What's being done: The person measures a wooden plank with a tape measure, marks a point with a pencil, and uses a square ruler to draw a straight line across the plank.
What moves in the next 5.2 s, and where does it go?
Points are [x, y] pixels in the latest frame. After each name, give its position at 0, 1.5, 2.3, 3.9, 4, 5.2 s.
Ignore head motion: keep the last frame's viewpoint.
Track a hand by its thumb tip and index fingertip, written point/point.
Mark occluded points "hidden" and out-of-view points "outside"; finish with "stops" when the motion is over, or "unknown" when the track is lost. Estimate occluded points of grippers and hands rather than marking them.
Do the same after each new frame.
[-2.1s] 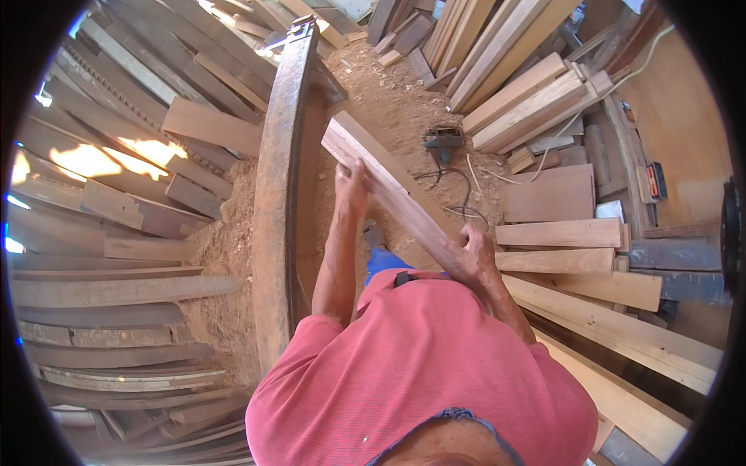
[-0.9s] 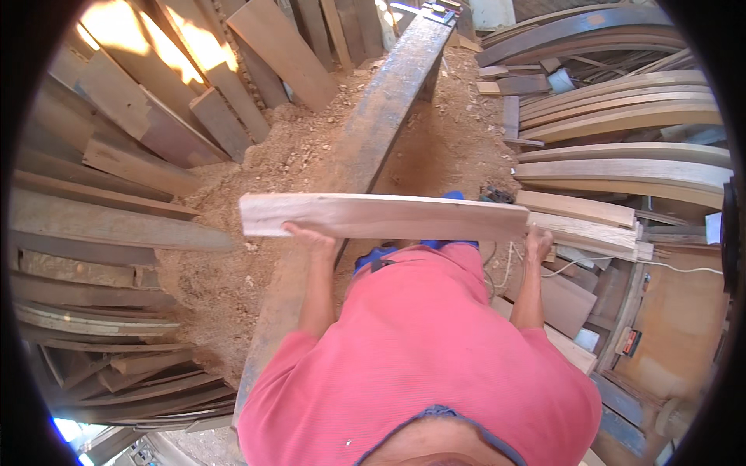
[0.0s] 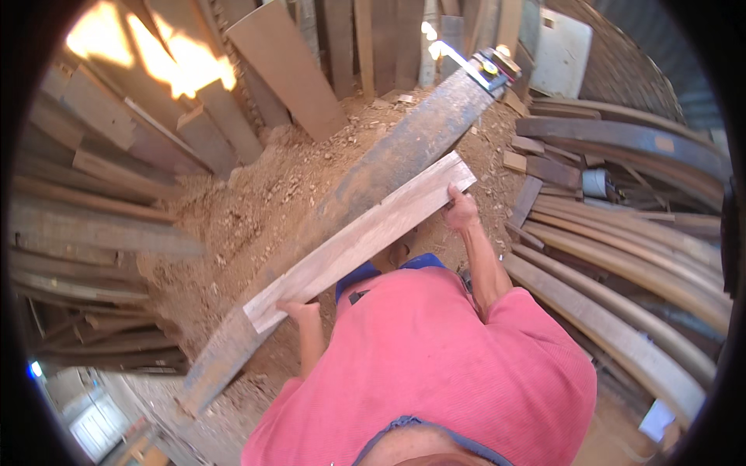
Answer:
light wooden plank: [364, 239] [339, 219] [371, 180] [389, 140] [380, 143] [395, 184]
left hand: [273, 298]/[285, 279] [259, 282]/[259, 288] [302, 253]/[290, 263] [331, 231]/[319, 164] [319, 228]/[307, 173] [321, 287]/[315, 288]
right hand: [450, 184]/[448, 180] [395, 138]/[418, 149] [410, 149]/[392, 150] [443, 114]/[411, 109] [436, 116]/[407, 112] [474, 112]/[477, 110]

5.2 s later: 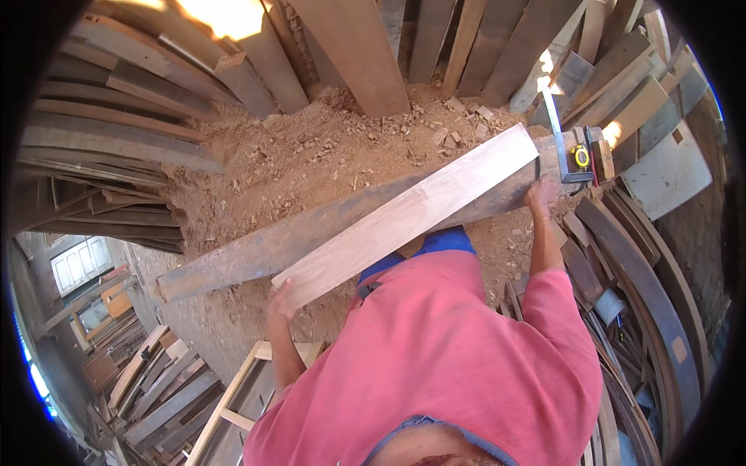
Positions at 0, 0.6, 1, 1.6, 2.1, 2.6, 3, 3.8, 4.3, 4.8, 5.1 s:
light wooden plank: [408, 214] [393, 220] [390, 234] [390, 239] [356, 245] [364, 236] [367, 236] [360, 237] [375, 224] [381, 220] [391, 213]
dark pencil: hidden [509, 207] [498, 237] [456, 219] [432, 206] [402, 223] [417, 220] [388, 215] [401, 206] [406, 237] [416, 244]
left hand: [290, 280]/[289, 273] [293, 266]/[289, 253] [290, 277]/[293, 272] [300, 287]/[300, 277] [275, 276]/[271, 266] [271, 276]/[272, 270] [270, 276]/[270, 269] [278, 270]/[268, 257] [289, 254]/[285, 244] [290, 248]/[284, 236] [289, 249]/[284, 236]
right hand: [535, 184]/[540, 183] [497, 199]/[494, 203] [489, 225]/[487, 217] [447, 211]/[455, 204] [420, 196]/[425, 183] [392, 222]/[392, 218] [401, 223]/[399, 221] [384, 233]/[386, 213] [402, 219]/[395, 194] [407, 245]/[405, 215] [409, 249]/[419, 226]

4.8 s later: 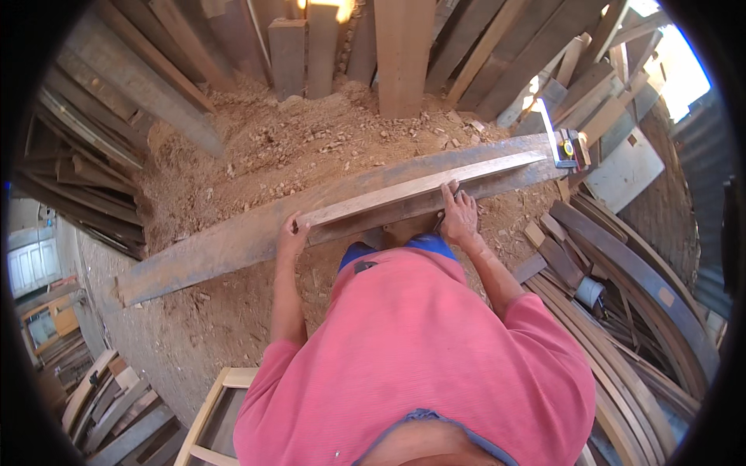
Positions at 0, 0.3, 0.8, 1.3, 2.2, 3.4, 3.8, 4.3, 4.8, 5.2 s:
light wooden plank: [422, 190] [422, 191] [438, 186] [442, 184] [438, 194] [425, 169] [420, 168] [417, 170] [426, 189] [422, 191]
dark pencil: [446, 206] [450, 218] [455, 216] [514, 203] hidden [495, 192] [498, 221] hidden hidden hidden
yellow tape measure: [568, 147] [568, 147] [568, 147] [568, 147] [561, 149] [516, 178] [517, 209] [498, 205] [472, 193] [435, 190]
left hand: [308, 225]/[300, 213] [307, 226]/[300, 214] [317, 226]/[314, 207] [419, 198]/[422, 177] [420, 211]/[415, 192] [411, 177]/[400, 153] [400, 183]/[389, 153] [390, 187]/[376, 156] [401, 205]/[404, 189] [412, 198]/[405, 186]
right hand: [446, 214]/[447, 184] [443, 222]/[452, 200] [455, 217]/[461, 206] [514, 197]/[521, 198] [553, 158]/[561, 155] [518, 167]/[504, 171] [520, 197]/[508, 203] [497, 193]/[490, 201] [473, 179]/[463, 186] [429, 199]/[430, 185]

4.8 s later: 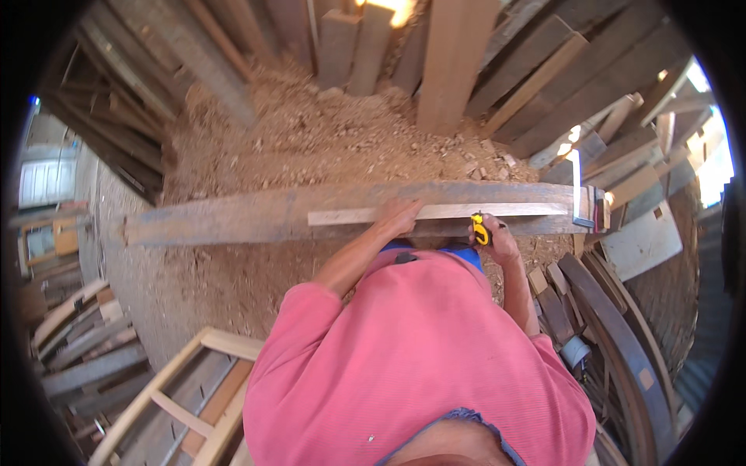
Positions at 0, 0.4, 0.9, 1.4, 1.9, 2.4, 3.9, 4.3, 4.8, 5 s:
dark pencil: hidden hidden [418, 221] [445, 228] [444, 223] [416, 218] [354, 243] [348, 247] [348, 242] [365, 224]
yellow tape measure: [480, 231] [445, 219] [407, 228] [438, 215] [435, 215] [409, 210] [368, 217] [368, 217] [368, 217] [362, 213]
left hand: [412, 222]/[419, 207] [422, 220]/[419, 206] [365, 225]/[365, 225] [331, 227]/[324, 214] [350, 256]/[349, 247] [325, 236]/[325, 230] [324, 218]/[325, 214] stops
right hand: [486, 217]/[475, 221] [438, 225]/[442, 212] [406, 239]/[408, 219] [437, 221]/[433, 206] [434, 221]/[429, 206] [409, 216]/[404, 202] [341, 233]/[345, 226] [337, 230]/[339, 215] [338, 229]/[338, 215] [360, 222]/[362, 202]

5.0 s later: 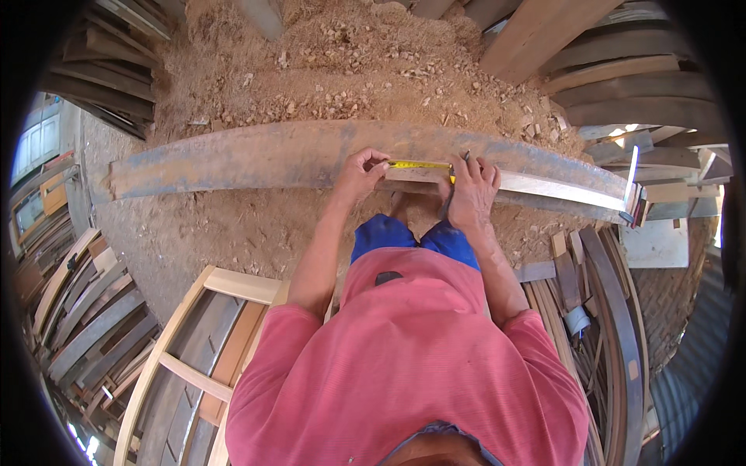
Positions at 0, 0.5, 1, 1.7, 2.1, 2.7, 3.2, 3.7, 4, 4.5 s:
dark pencil: [455, 184] [533, 199] hidden hidden hidden [457, 204] [439, 199] stops
yellow tape measure: [466, 177] [543, 187] [621, 215] [615, 202] [615, 204] [627, 204] stops
left hand: [387, 165]/[388, 160] [373, 160]/[375, 155] [346, 159]/[347, 153] [325, 164]/[327, 160] [351, 166]/[350, 160] [383, 165]/[383, 159] [390, 168]/[391, 161] stops
right hand: [448, 180]/[455, 156] [532, 190]/[553, 178] [615, 209]/[619, 206] [611, 205]/[611, 197] [620, 178]/[621, 173] [438, 188]/[439, 179] [420, 183]/[424, 177] stops

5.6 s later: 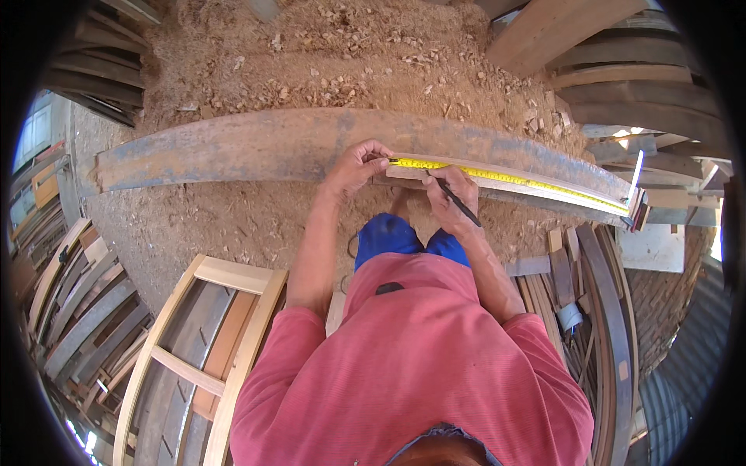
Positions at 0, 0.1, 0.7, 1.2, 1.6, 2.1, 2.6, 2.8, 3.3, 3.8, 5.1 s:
dark pencil: [453, 198] [450, 198] [448, 197] [448, 196] [448, 197] [525, 191] [614, 224] hidden hidden hidden hidden
yellow tape measure: [631, 209] [631, 209] [631, 209] [631, 209] [631, 209] [634, 216] [653, 236] [667, 246] [605, 186] [601, 184] [590, 184]
left hand: [388, 164]/[389, 158] [388, 163]/[388, 158] [387, 163]/[389, 158] [387, 163]/[389, 158] [387, 163]/[389, 157] [384, 154]/[386, 149] [370, 117]/[370, 108] [374, 98]/[373, 83] [541, 185]/[537, 177] [591, 196]/[589, 189] [524, 198]/[530, 180]
right hand: [429, 180]/[434, 176] [427, 181]/[432, 177] [425, 179]/[429, 175] [425, 178]/[429, 174] [424, 180]/[429, 176] [516, 160]/[512, 150] [617, 214]/[619, 220] [628, 213]/[625, 222] [605, 179]/[607, 184] [598, 180]/[597, 174] [614, 201]/[613, 200]

